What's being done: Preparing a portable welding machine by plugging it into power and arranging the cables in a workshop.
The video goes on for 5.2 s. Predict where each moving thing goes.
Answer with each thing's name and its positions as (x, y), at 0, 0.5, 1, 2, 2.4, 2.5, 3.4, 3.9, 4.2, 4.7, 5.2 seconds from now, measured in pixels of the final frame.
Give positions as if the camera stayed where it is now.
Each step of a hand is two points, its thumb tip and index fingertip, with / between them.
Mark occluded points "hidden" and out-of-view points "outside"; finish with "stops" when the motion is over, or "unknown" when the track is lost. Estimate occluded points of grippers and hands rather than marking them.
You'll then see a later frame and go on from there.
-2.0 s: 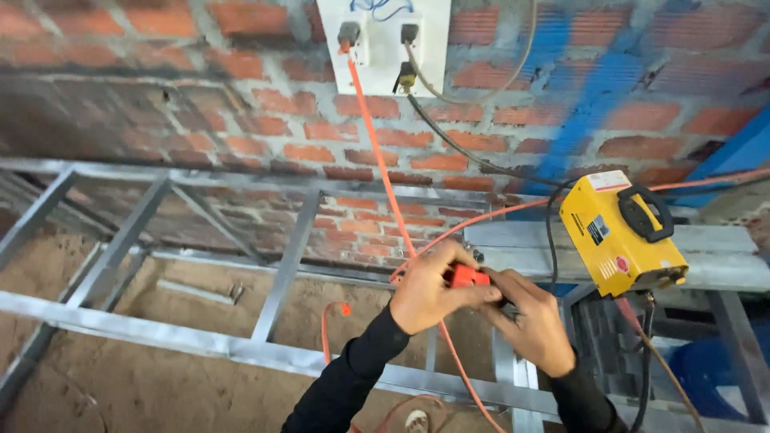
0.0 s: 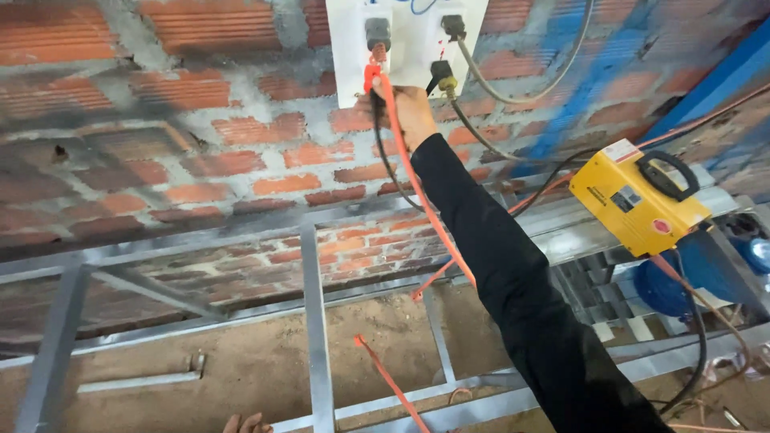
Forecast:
orange plug adapter: (372, 78) (386, 97) hidden hidden hidden hidden hidden hidden hidden hidden hidden
black power cord with plug: (387, 162) hidden hidden hidden hidden hidden hidden hidden (450, 233) stops
black welding ground cable: (701, 343) (701, 343) (701, 343) (664, 404) outside outside (707, 382) (637, 405) (665, 421) outside outside
right hand: (378, 83)/(379, 94) (453, 247)/(457, 198) outside outside outside outside outside outside/(759, 427) outside outside outside

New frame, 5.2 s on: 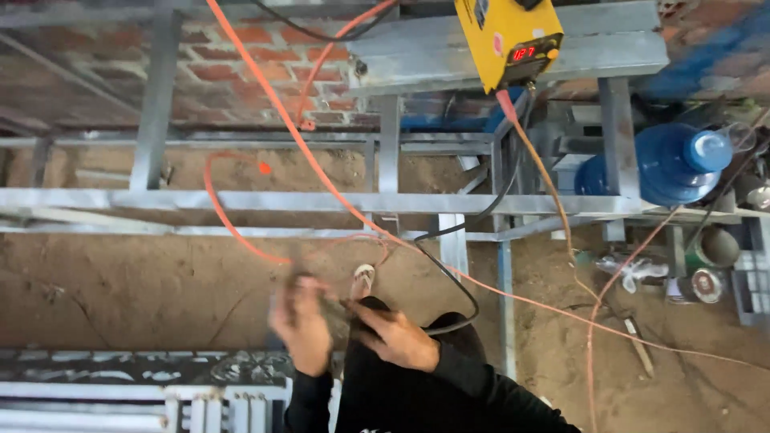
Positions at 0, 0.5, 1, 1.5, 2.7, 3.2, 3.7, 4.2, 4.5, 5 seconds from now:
black welding ground cable: (463, 289) (385, 243) (402, 268) (433, 293) (552, 349) (535, 321) (524, 301) (500, 272) (495, 287) (503, 269)
left hand: (322, 279)/(324, 273) (297, 120)/(300, 129) (258, 202)/(271, 213) (348, 329)/(349, 323) (533, 411)/(544, 408) (530, 359)/(523, 367) (524, 329)/(521, 332) (516, 288)/(516, 294) (492, 246)/(495, 255) (524, 286)/(522, 290)
right hand: (360, 326)/(351, 299) (340, 276)/(347, 257) (362, 312)/(364, 304) (390, 346)/(392, 337) (415, 394)/(421, 395) (436, 407)/(437, 407) (446, 405)/(447, 406) (452, 389)/(447, 391) (452, 379)/(448, 381) (468, 365)/(462, 366)

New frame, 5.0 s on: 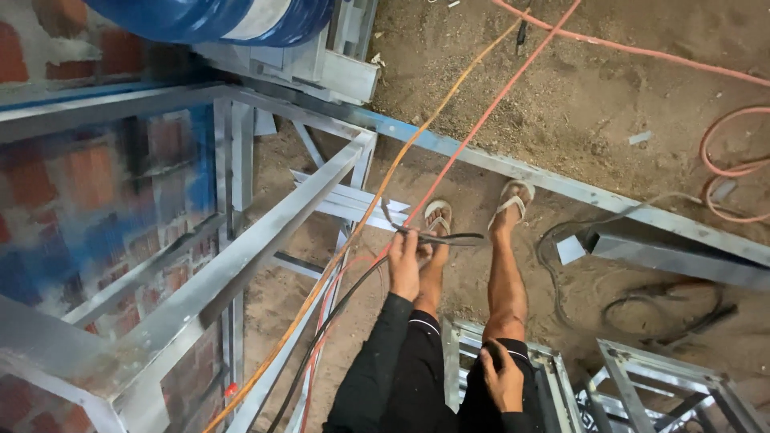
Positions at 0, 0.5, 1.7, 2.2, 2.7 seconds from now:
black welding ground cable: (367, 274) (374, 237) (358, 272) (314, 379) outside
left hand: (411, 232)/(417, 236) (402, 132)/(400, 132) (416, 300)/(424, 294) outside outside
right hand: (486, 349)/(489, 338) (517, 311)/(521, 299) (541, 309)/(543, 297) (514, 337)/(521, 322) (514, 310)/(524, 295)

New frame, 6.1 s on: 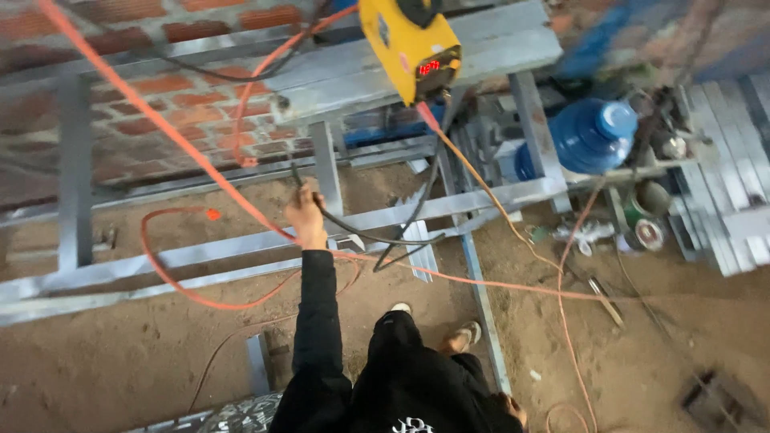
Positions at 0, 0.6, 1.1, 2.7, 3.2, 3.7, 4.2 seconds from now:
black welding ground cable: (391, 242) (419, 240) (457, 248) (533, 238) (514, 245) (474, 273) (538, 326)
left hand: (305, 187)/(314, 187) (274, 194)/(290, 200) (644, 290)/(642, 291) unknown
right hand: (493, 399)/(494, 394) (498, 386)/(495, 390) (582, 324)/(593, 307) (597, 96)/(602, 104) (608, 144)/(603, 140) (587, 279)/(584, 275) (556, 338)/(554, 344)

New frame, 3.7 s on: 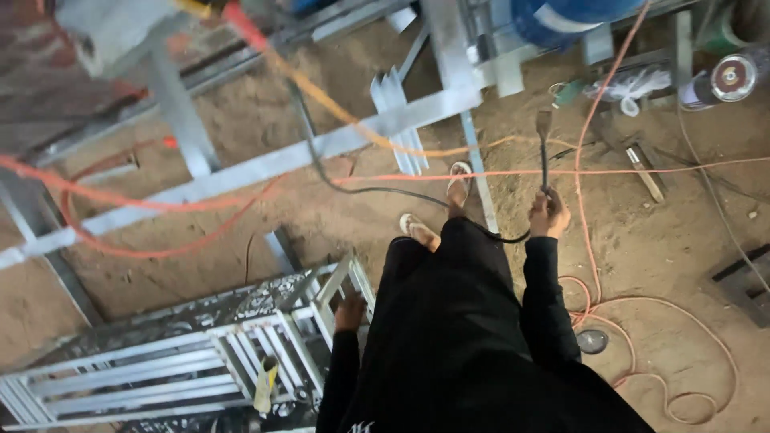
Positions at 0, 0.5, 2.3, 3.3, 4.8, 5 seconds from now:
black welding ground cable: (409, 194) (417, 281) (464, 248) (436, 183) (377, 164) (404, 177)
left hand: (363, 298)/(364, 294) (353, 319)/(352, 313) (440, 302)/(441, 293) (468, 176)/(461, 188) (432, 80)/(424, 83) (437, 100)/(436, 104)
right hand: (542, 195)/(540, 190) (464, 275)/(464, 278) (434, 302)/(439, 298) (437, 285)/(441, 282) (493, 225)/(487, 225) (492, 225)/(486, 224)

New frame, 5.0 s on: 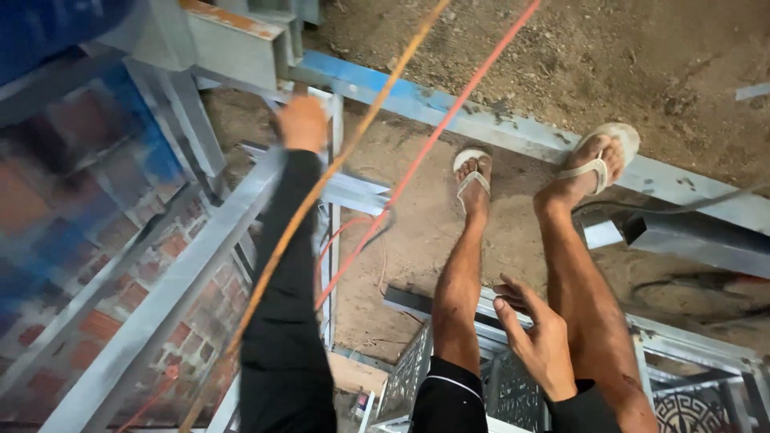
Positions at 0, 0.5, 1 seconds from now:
black welding ground cable: (385, 225) (370, 273) (379, 292)
left hand: (305, 114)/(313, 115) (430, 192)/(413, 168) (495, 338)/(480, 306)
right hand: (497, 303)/(500, 280) (513, 303)/(517, 273) (602, 386)/(612, 356)

